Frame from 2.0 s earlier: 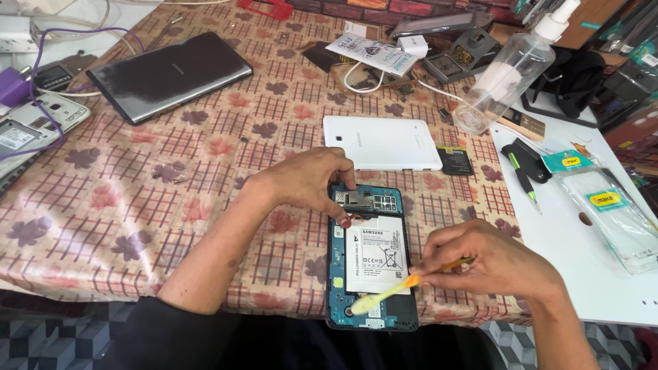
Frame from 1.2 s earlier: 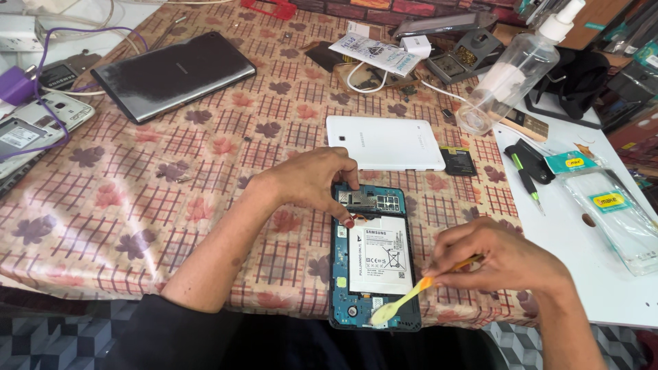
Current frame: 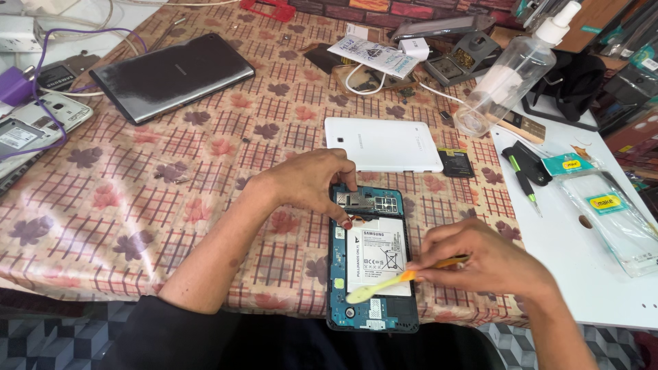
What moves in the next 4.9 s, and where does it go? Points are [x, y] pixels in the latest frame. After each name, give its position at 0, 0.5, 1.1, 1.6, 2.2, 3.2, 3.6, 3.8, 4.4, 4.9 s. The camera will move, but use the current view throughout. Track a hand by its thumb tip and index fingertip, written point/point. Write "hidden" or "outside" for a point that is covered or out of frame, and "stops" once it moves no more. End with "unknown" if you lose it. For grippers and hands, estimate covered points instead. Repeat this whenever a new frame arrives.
yellow and orange toothbrush: [407, 275] [410, 280] [394, 297] [410, 296] [394, 276] [418, 295] [414, 286] [399, 278] [421, 279] [436, 296]
right hand: [418, 280]/[409, 271] [421, 284]/[413, 275] [408, 300]/[394, 286] [417, 299]/[408, 288] [411, 282]/[403, 271] [429, 298]/[420, 287] [425, 288]/[413, 280] [413, 280]/[398, 269] [433, 281]/[420, 272] [453, 304]/[434, 286]

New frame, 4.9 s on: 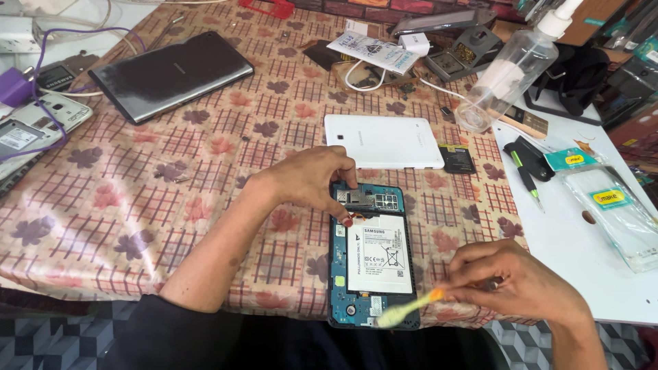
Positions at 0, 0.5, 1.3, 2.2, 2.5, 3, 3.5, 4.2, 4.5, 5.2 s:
yellow and orange toothbrush: [436, 294] [428, 287] [385, 211] [434, 206] [457, 203] [452, 137] [453, 139] [456, 143] [463, 143] [484, 146]
left hand: [345, 230]/[346, 188] [348, 208]/[347, 190] [330, 169]/[357, 155] [354, 198]/[352, 180] [354, 198]/[354, 174] [338, 154]/[344, 145] [335, 145]/[334, 140] [345, 169]/[348, 150] [345, 170]/[351, 157] [348, 171]/[353, 146]
right hand: [454, 302]/[435, 283] [438, 292]/[423, 274] [399, 218]/[397, 212] [448, 215]/[443, 206] [468, 213]/[462, 203] [458, 150]/[461, 133] [382, 177]/[383, 95] [464, 159]/[471, 140] [463, 162]/[470, 141] [491, 167]/[485, 135]

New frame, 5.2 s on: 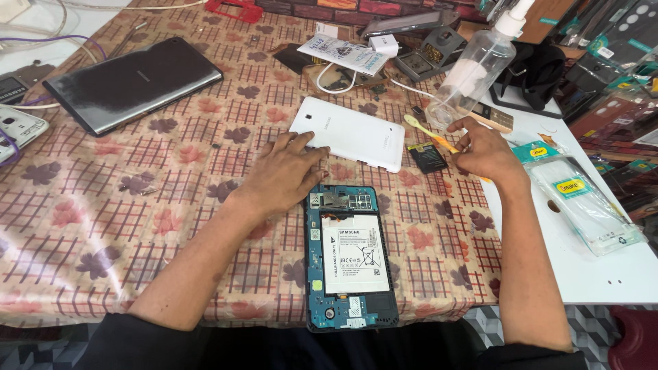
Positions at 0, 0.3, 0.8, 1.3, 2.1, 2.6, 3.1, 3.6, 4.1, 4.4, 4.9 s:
yellow and orange toothbrush: [445, 144] [447, 149] [512, 112] [462, 166] stops
black and green screwdriver: [484, 169] [484, 169] [484, 169] [492, 167] [448, 166] [444, 165] [443, 167] [450, 160] [374, 138] [380, 146] [384, 145]
left hand: [320, 176]/[324, 150] [320, 176]/[320, 149] [320, 175]/[317, 154] [328, 182]/[331, 154] [328, 193]/[330, 185] [327, 192]/[326, 185] [331, 196]/[327, 188] [330, 196]/[326, 188] [331, 199]/[335, 177] [333, 197]/[342, 174] [334, 200]/[349, 179]
right hand: [459, 163]/[451, 132] [458, 168]/[457, 139] [507, 140]/[513, 110] [478, 159]/[491, 142] [449, 176]/[475, 133] [447, 173]/[472, 135] [452, 176]/[473, 136] [463, 169]/[487, 126] [389, 147]/[414, 110] [400, 151]/[423, 116] [398, 152]/[421, 115]

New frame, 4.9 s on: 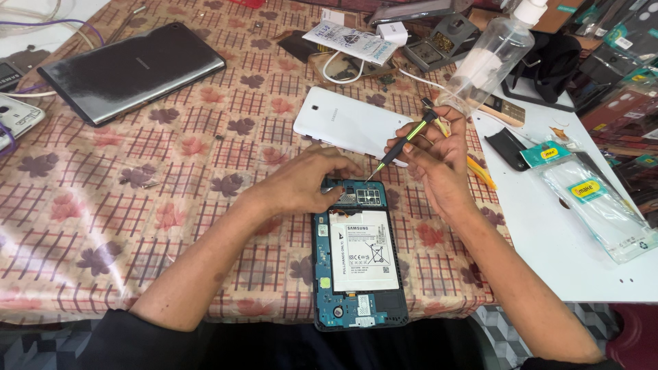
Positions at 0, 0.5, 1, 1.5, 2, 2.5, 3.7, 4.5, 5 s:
left hand: [339, 196]/[355, 175] [339, 196]/[359, 176] [340, 197]/[357, 179] [357, 190]/[357, 182] [357, 189]/[356, 179] [357, 184]/[357, 178] [354, 185]/[356, 171] stops

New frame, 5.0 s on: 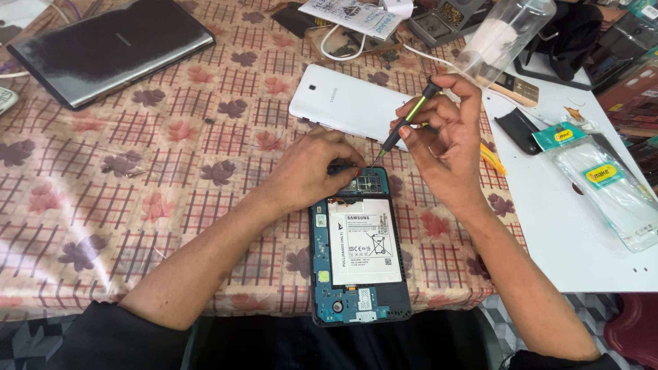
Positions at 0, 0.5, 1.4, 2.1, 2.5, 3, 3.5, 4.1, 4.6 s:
black and green screwdriver: [404, 122] [401, 122] [386, 128] [386, 128] [416, 127] [554, 146] [545, 161] [543, 159] [539, 161]
left hand: [353, 176]/[359, 167] [353, 176]/[359, 169] [342, 159]/[346, 152] [339, 190]/[341, 169] [352, 175]/[357, 157] [329, 244]/[375, 180] [329, 239]/[371, 180] [349, 231]/[370, 182] [352, 208]/[364, 182]
right hand: [402, 129]/[435, 83] [398, 129]/[431, 82] [370, 138]/[412, 100] [386, 132]/[412, 94] [411, 131]/[460, 91] [555, 147]/[606, 122] [544, 165]/[587, 132] [541, 163]/[581, 130] [537, 163]/[577, 132]

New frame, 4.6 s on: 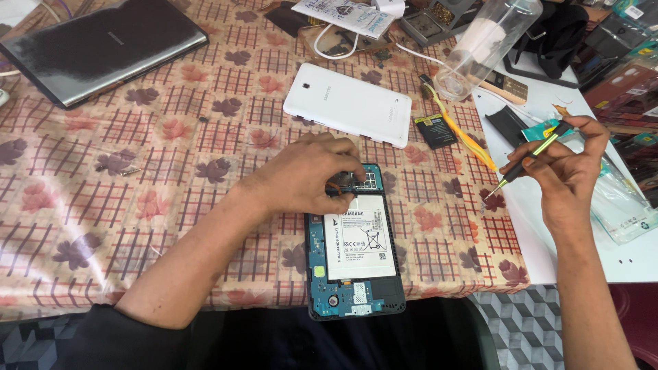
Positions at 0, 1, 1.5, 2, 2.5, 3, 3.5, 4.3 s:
opened tablet with exposed battery: [353, 239] [348, 210] stops
black and green screwdriver: [529, 157] [513, 151] [387, 208] [380, 209] stops
left hand: [346, 205]/[358, 179] [355, 235]/[371, 202] [327, 267]/[361, 234] [327, 269]/[351, 244] stops
right hand: [527, 160]/[566, 129] [515, 154]/[556, 118] [392, 215]/[406, 152] [383, 218]/[401, 157] [384, 217]/[403, 156] [383, 217]/[401, 157] [383, 216]/[401, 157] [382, 221]/[403, 160]

